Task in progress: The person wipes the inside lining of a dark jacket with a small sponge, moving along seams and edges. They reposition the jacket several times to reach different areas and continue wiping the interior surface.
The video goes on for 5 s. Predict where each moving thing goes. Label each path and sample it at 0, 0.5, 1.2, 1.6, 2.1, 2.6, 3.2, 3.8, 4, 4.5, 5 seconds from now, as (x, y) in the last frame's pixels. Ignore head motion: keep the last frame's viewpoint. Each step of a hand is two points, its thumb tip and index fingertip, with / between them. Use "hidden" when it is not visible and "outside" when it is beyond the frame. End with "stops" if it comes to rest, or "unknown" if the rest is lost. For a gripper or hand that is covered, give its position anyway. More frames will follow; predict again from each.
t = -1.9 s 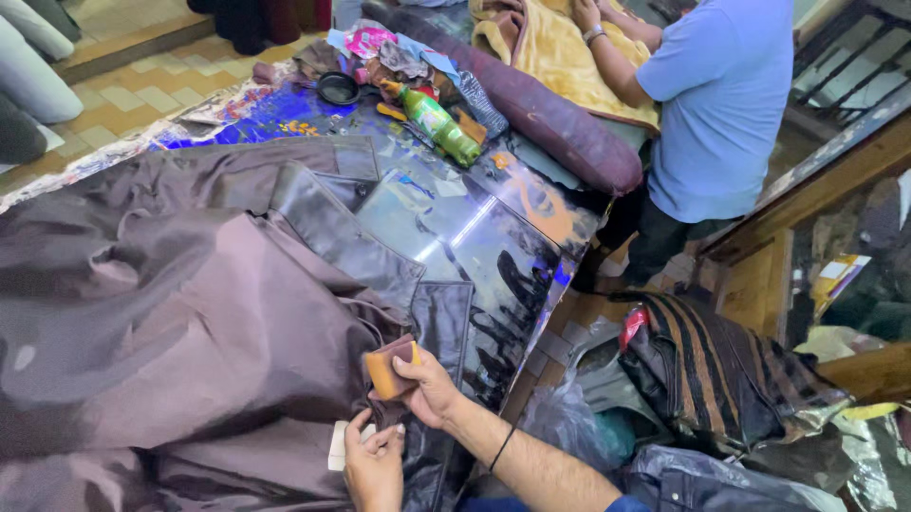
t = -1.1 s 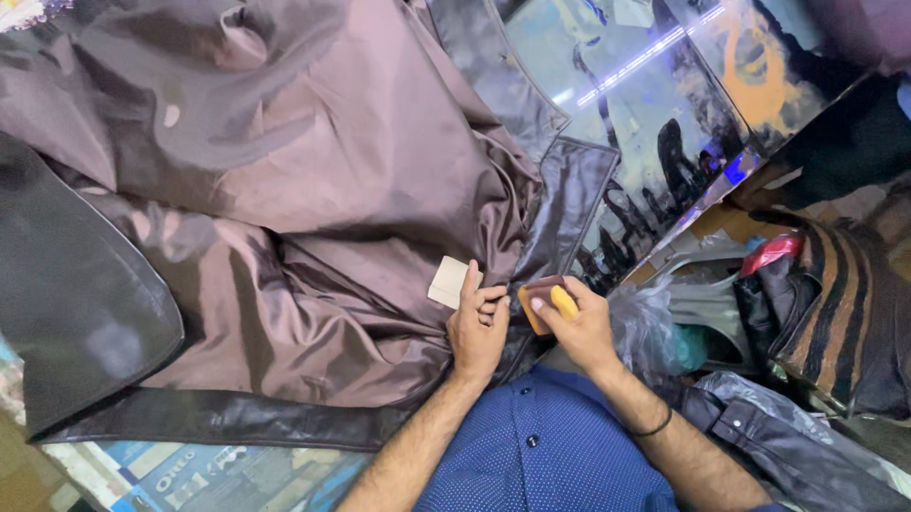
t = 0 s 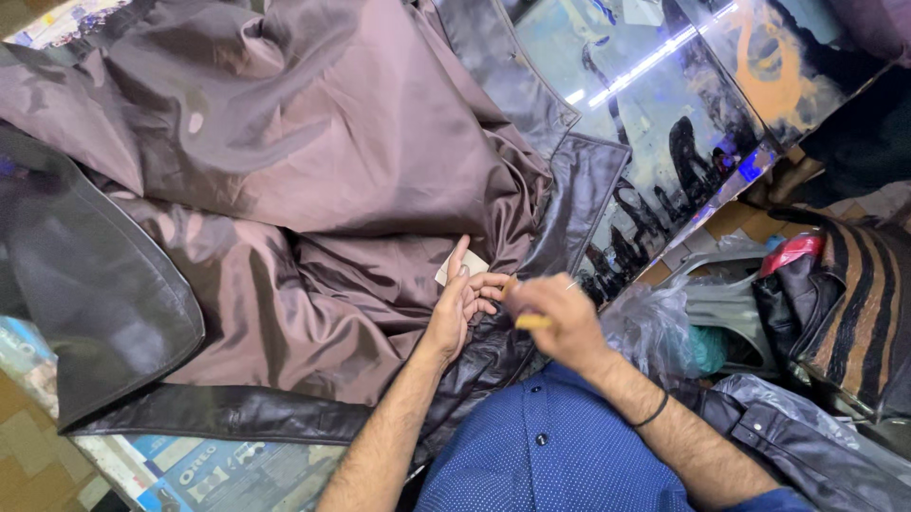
folded yellow and brown sponge: (524, 309) (515, 324) (588, 305) (555, 305) (574, 292) (537, 281) (559, 264) (648, 230) (676, 212) (607, 91) (623, 99)
dark leather jacket with mauve lining: (278, 210) (269, 205) (272, 210) (272, 210) (272, 210) (272, 210) (272, 210) (272, 210) (272, 210) (293, 211) (310, 206)
left hand: (460, 268)/(465, 240) (454, 262)/(469, 234) (519, 291)/(516, 236) (522, 225)/(537, 182) (521, 259)/(582, 202) (556, 208)/(564, 175) (540, 203)/(556, 179) (528, 266)/(525, 226) (547, 258)/(550, 230) (470, 214)/(449, 170) (563, 245)/(536, 210)
right hand: (521, 316)/(519, 294) (516, 324)/(515, 299) (577, 311)/(584, 287) (551, 307)/(555, 289) (571, 291)/(569, 270) (526, 277)/(532, 261) (546, 270)/(543, 250) (642, 231)/(651, 213) (683, 204)/(681, 187) (612, 75)/(604, 64) (628, 90)/(622, 77)

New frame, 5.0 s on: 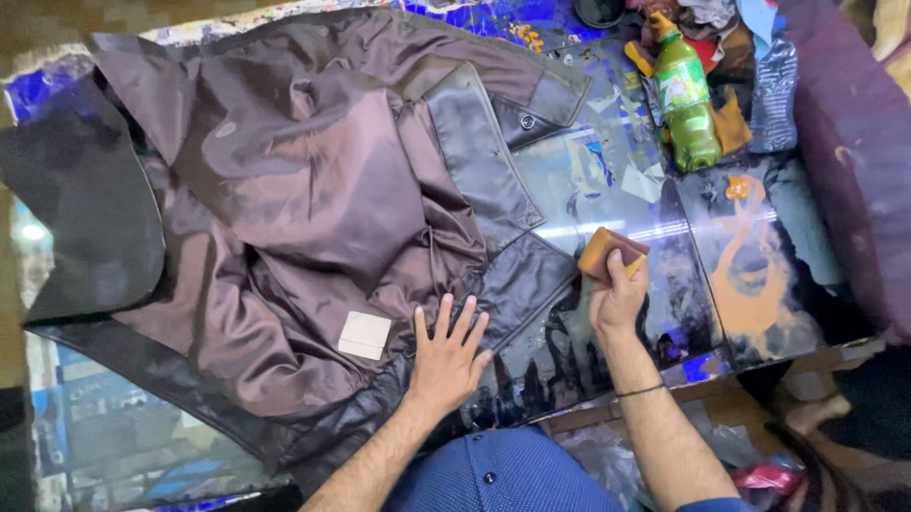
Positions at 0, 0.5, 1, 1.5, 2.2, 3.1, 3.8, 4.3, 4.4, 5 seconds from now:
folded yellow and brown sponge: (611, 256) (547, 243) (601, 268) (608, 274) (788, 226) (794, 209) (807, 215) (785, 242) (828, 236) (789, 276)
dark leather jacket with mauve lining: (285, 235) (311, 215) stops
left hand: (493, 358)/(484, 316) (544, 293)/(531, 256) (547, 294)/(534, 256) (546, 293)/(535, 254) (550, 227)/(534, 187) (553, 227)/(536, 187) (555, 224)/(538, 185) (562, 214)/(545, 175) (560, 213)/(544, 174) (564, 256)/(561, 210)
right hand: (616, 251)/(619, 237) (556, 248)/(547, 227) (603, 272)/(600, 255) (605, 277)/(607, 259) (780, 227)/(795, 216) (802, 198)/(797, 193) (825, 201)/(816, 198) (797, 242)/(803, 227) (820, 241)/(829, 227) (797, 281)/(782, 268)

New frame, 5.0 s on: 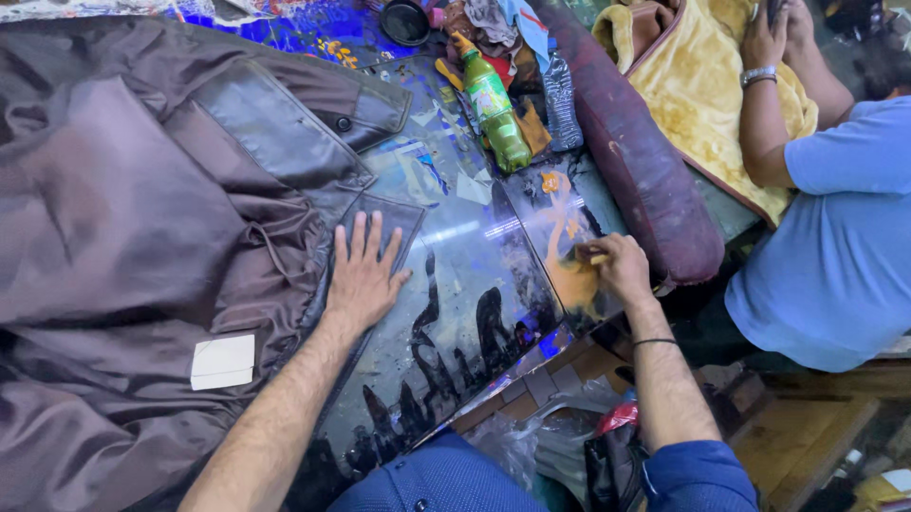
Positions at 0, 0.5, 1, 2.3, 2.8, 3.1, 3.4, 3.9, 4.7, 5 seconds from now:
folded yellow and brown sponge: (589, 255) (571, 272) (526, 280) (444, 193) (428, 216) (396, 196) (501, 223) (404, 293) (301, 472) outside
left hand: (409, 273)/(398, 229) (317, 469)/(305, 417) outside/(260, 482) outside/(263, 484) outside/(266, 484) outside/(265, 482) outside/(263, 478) outside/(258, 482) outside outside
right hand: (595, 257)/(584, 249) (584, 272)/(581, 258) (529, 283)/(522, 271) (438, 207)/(422, 204) (443, 212)/(425, 207) (423, 196)/(402, 184) (506, 226)/(493, 210) (415, 309)/(384, 291) (304, 484)/(283, 474) outside

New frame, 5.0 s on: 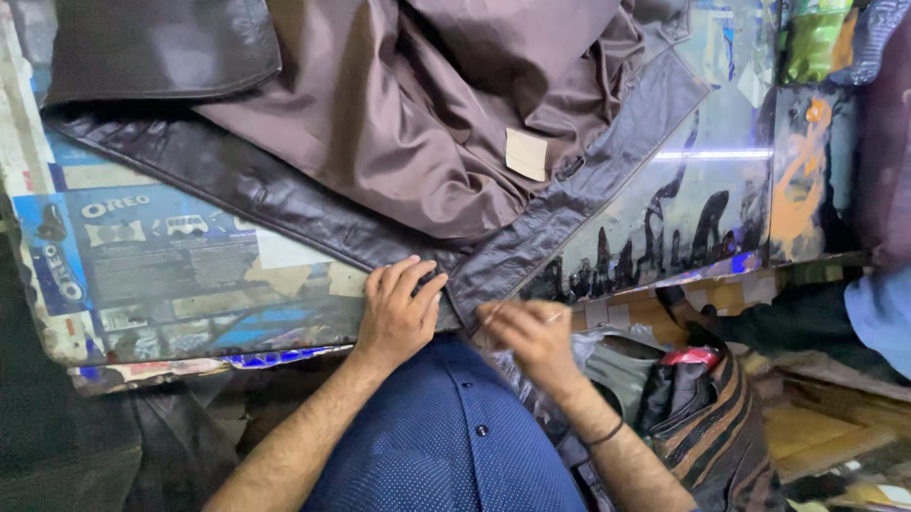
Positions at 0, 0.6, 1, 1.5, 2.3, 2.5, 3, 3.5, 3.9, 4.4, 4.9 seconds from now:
folded yellow and brown sponge: (487, 327) (451, 369) (468, 318) (496, 349) (513, 308) (491, 319) (587, 239) (609, 190) (579, 219) (690, 110) (658, 82)
left hand: (437, 300)/(442, 277) (435, 301)/(450, 265) (424, 296)/(438, 243) (425, 297)/(438, 241) (419, 302)/(435, 257) (417, 300)/(433, 258) (409, 305)/(426, 261) (412, 307)/(412, 261) (405, 291)/(393, 255) (573, 212)/(585, 192) (584, 136)/(591, 106)
right hand: (506, 326)/(494, 317) (472, 360)/(463, 343) (468, 317)/(470, 297) (489, 355)/(495, 335) (511, 322)/(507, 299) (504, 328)/(497, 322) (580, 254)/(577, 240) (626, 199)/(626, 182) (586, 226)/(581, 215) (696, 125)/(692, 99) (654, 99)/(645, 82)

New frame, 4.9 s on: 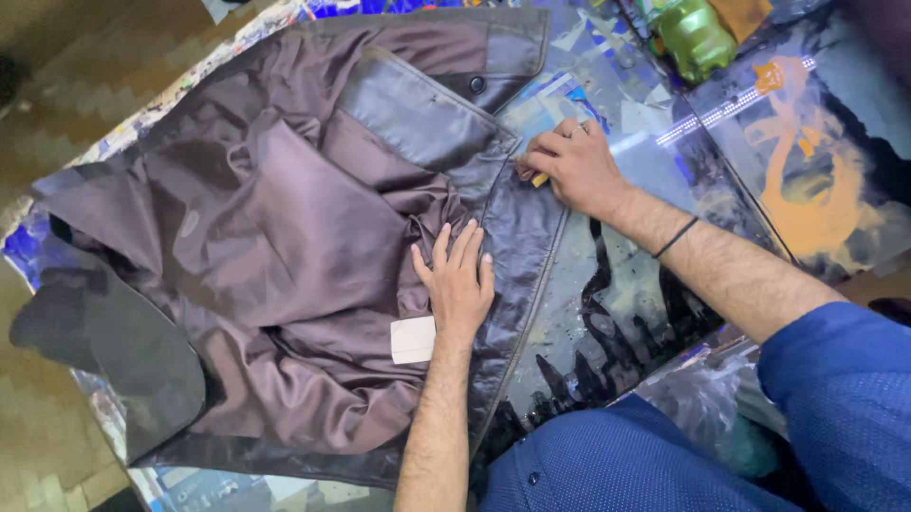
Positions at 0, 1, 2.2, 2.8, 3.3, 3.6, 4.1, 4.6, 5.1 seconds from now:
folded yellow and brown sponge: (532, 171) (543, 197) (532, 212) (549, 255) (558, 232) (510, 329) (505, 275) (493, 421) (512, 397)
left hand: (487, 259)/(478, 231) (490, 260)/(472, 224) (473, 261)/(468, 259) (473, 263)/(467, 256) (499, 329)/(489, 302) (472, 315)/(459, 288) (470, 312)/(453, 283) (467, 346)/(471, 326) (475, 294)/(453, 282)
right hand: (538, 187)/(518, 179) (562, 191)/(540, 187) (536, 227)/(519, 209) (578, 250)/(549, 247) (591, 220)/(566, 209) (531, 316)/(509, 304) (499, 305)/(481, 291) (511, 400)/(496, 386) (526, 406)/(510, 400)

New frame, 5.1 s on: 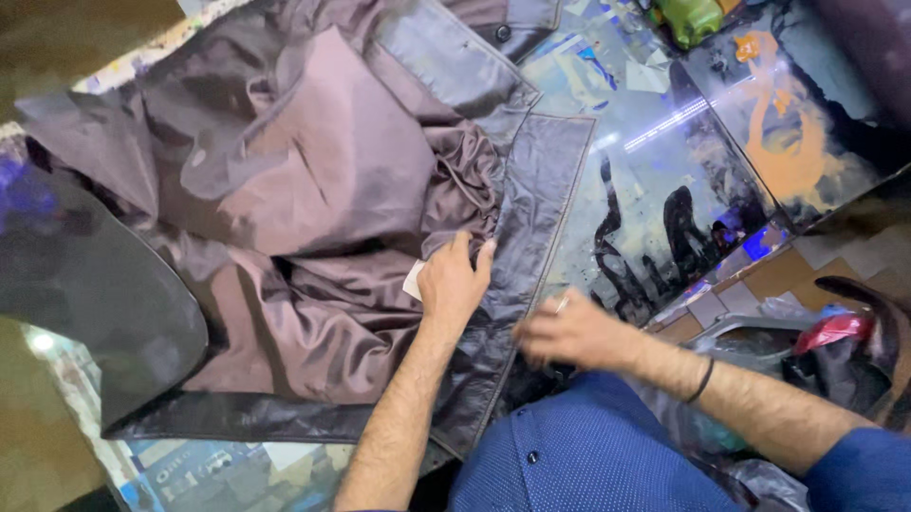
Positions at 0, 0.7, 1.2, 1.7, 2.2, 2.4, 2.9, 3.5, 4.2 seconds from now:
folded yellow and brown sponge: (528, 343) (662, 216) (668, 233) (805, 163) (790, 143) (843, 109) (765, 145) (713, 174) (591, 172)
dark leather jacket with mauve lining: (278, 242) (331, 167) (362, 180) (378, 189) stops
left hand: (490, 244)/(466, 236) (508, 45)/(512, 41) (581, 307)/(567, 250) (548, 344)/(551, 324) (619, 284)/(602, 232) (625, 291)/(603, 232) (622, 290)/(613, 243) (545, 180)/(534, 175) (539, 179)/(534, 179)
right hand: (542, 352)/(528, 345) (662, 211)/(666, 195) (667, 230)/(669, 214) (786, 178)/(792, 156) (787, 145)/(802, 129) (827, 116)/(839, 103) (796, 145)/(769, 127) (730, 183)/(712, 161) (588, 201)/(572, 190)

